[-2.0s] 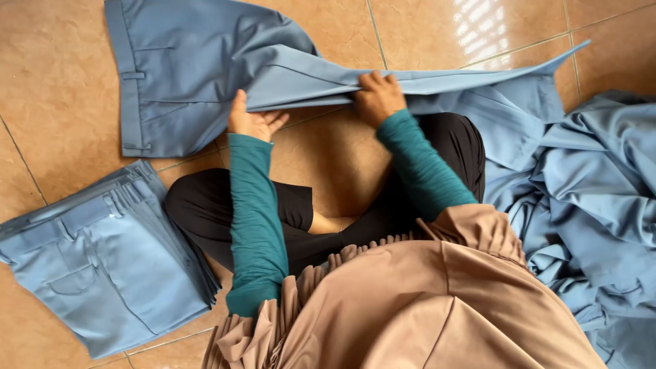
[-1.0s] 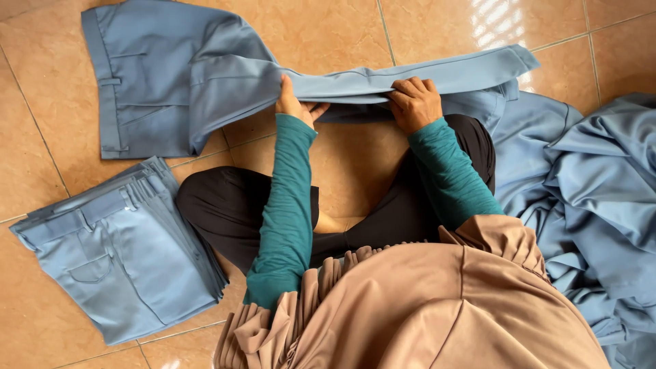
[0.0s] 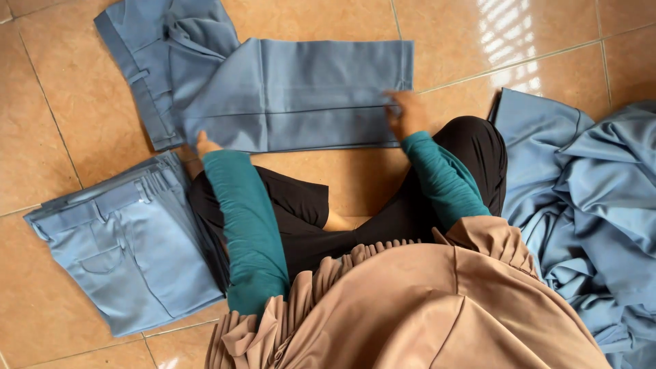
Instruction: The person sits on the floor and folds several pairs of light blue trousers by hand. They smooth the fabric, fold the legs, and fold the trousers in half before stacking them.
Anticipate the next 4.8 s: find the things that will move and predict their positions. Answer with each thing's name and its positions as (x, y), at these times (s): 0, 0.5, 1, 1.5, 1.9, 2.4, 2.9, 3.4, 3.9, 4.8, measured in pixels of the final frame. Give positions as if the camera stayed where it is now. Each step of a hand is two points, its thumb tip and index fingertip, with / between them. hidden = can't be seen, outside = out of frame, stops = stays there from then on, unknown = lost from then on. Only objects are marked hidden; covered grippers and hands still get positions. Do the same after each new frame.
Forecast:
light blue trousers: (241, 94) (241, 90) (249, 84) (244, 90) (245, 94) (247, 93) (276, 85) (347, 54) (288, 52) (283, 62)
left hand: (204, 128)/(204, 143) (302, 138)/(299, 134) (292, 152)/(289, 129) (282, 145)/(283, 144) (292, 151)/(289, 145) (373, 103)/(365, 79) (350, 98)/(333, 79) (459, 72)/(454, 57) (289, 46)/(306, 52) (294, 81)/(275, 66)
right hand: (387, 103)/(384, 93) (392, 104)/(410, 85) (383, 77)/(390, 60) (400, 106)/(406, 101) (393, 108)/(414, 100) (393, 106)/(404, 99) (431, 74)/(433, 68) (548, 11)/outside (382, 43)/(385, 23) (407, 88)/(421, 91)

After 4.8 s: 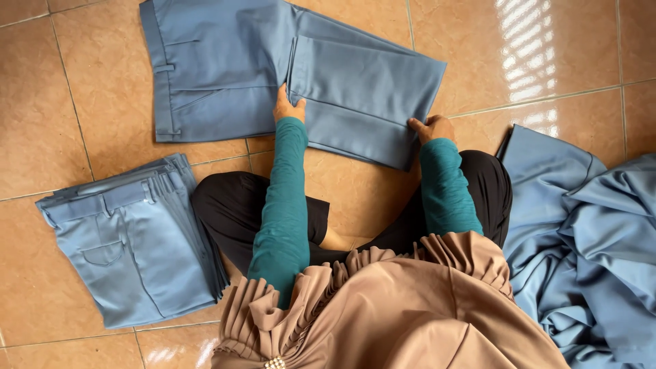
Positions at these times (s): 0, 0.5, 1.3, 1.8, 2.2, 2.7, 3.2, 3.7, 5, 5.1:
light blue trousers: (292, 82) (374, 92) (346, 96) (367, 98) (361, 104) (344, 108) (352, 93) (348, 89) (354, 99) (348, 112)
left hand: (302, 100)/(285, 84) (371, 131)/(373, 106) (392, 187)/(393, 176) (313, 127)/(297, 120) (297, 148)/(283, 138) (333, 140)/(319, 121) (330, 138)/(320, 119) (329, 130)/(321, 110) (314, 148)/(291, 142) (316, 149)/(299, 144)
right hand: (410, 120)/(425, 123) (503, 99)/(513, 92) (378, 138)/(381, 117) (417, 139)/(406, 114) (407, 144)/(405, 114) (370, 138)/(375, 118) (328, 131)/(326, 110) (364, 63)/(376, 40) (361, 178)/(376, 130) (374, 173)/(379, 128)

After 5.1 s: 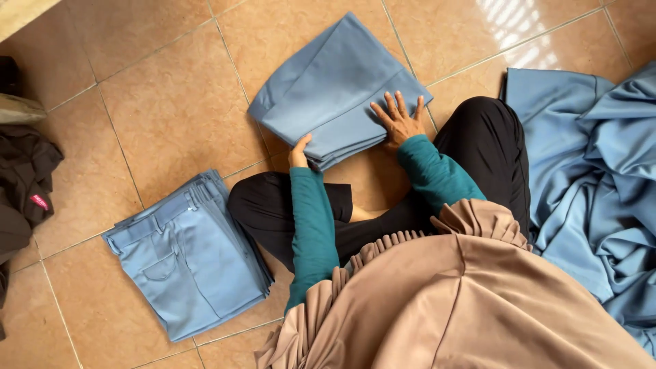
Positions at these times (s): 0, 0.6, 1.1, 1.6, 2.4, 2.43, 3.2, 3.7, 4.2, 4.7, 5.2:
light blue trousers: (340, 94) (331, 87) (341, 90) (332, 139) (146, 291) (158, 286) (150, 283) (165, 275) (179, 266) (179, 266) hidden
left hand: (318, 132)/(303, 136) (335, 75)/(330, 66) (337, 138)/(328, 153) (314, 174)/(301, 170) (182, 339)/(176, 337) (192, 334)/(186, 333) (176, 256)/(158, 254) (183, 226)/(162, 225) (203, 187)/(182, 182) (281, 125)/(266, 113) (514, 89)/(520, 66)
right hand: (378, 147)/(372, 104) (363, 148)/(365, 136) (371, 141)/(372, 136) (404, 96)/(402, 96) (156, 212)/(154, 193) (170, 214)/(167, 196) (177, 226)/(156, 215) (189, 223)/(171, 211) (202, 186)/(187, 168) (282, 125)/(280, 101) (523, 86)/(551, 66)

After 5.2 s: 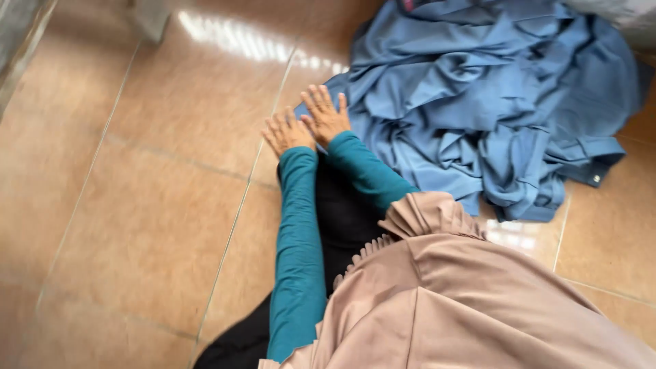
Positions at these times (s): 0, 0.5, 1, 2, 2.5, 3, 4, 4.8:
light blue trousers: (441, 51) (464, 27) (423, 76) (391, 80) (375, 82) (374, 85) (310, 90) (238, 190)
left hand: (299, 124)/(287, 109) (418, 77)/(422, 52) (345, 101)/(356, 96) (314, 100)/(317, 95) (310, 72)/(301, 67) (324, 75)/(316, 73) (148, 155)/(149, 135) (200, 282)/(230, 263)
right hand: (301, 118)/(302, 94) (452, 50)/(453, 34) (366, 131)/(366, 114) (419, 1)/outside outside (372, 19)/(358, 17) (273, 105)/(278, 102) (230, 235)/(238, 233)

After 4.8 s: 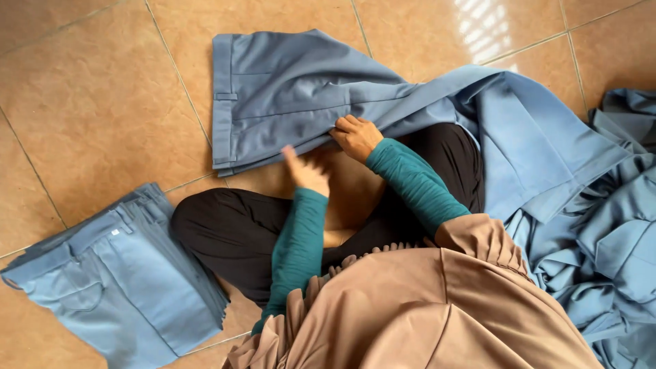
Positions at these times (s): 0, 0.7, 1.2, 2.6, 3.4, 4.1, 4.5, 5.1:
light blue trousers: (384, 108) (336, 102) (333, 103) (272, 84) (229, 102) (241, 101) (245, 102) (242, 84)
left hand: (277, 143)/(299, 147) (207, 126)/(222, 124) (303, 98)/(340, 114) (192, 66)/(212, 68) (217, 139)/(189, 135) (312, 129)/(294, 110) (340, 149)/(344, 142) (325, 138)/(336, 136)
right hand: (332, 132)/(337, 137) (385, 86)/(388, 93) (381, 101)/(392, 107) (449, 52)/(450, 48) (400, 92)/(414, 71) (406, 98)/(431, 71) (412, 84)/(428, 79) (393, 20)/outside

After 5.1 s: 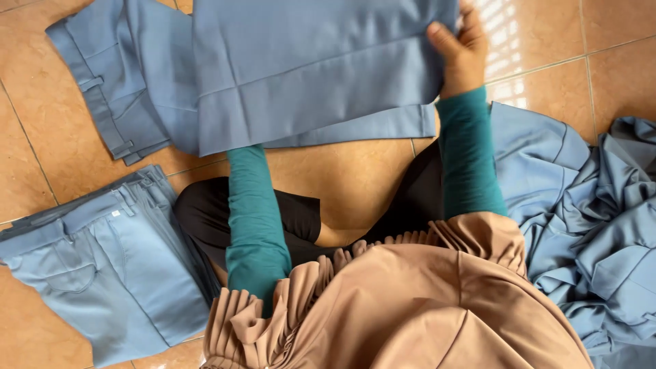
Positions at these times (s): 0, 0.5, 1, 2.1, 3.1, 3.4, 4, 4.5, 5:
light blue trousers: (261, 77) (251, 93) (253, 88) (257, 93) (346, 73) (377, 80) (306, 78) stops
left hand: (334, 140)/(346, 139) (228, 155)/(244, 144) (240, 137)/(228, 148) (336, 93)/(330, 73) (399, 112)/(394, 90) (452, 109)/(449, 90) (319, 98)/(308, 84) (348, 88)/(341, 64) (339, 87)/(330, 64)
right hand: (427, 31)/(443, 1) (413, 82)/(424, 68) (424, 95)/(438, 79) (398, 85)/(403, 65) (573, 79)/(578, 46) (601, 17)/outside (370, 78)/(373, 66) (398, 69)/(408, 47) (388, 91)/(393, 70)

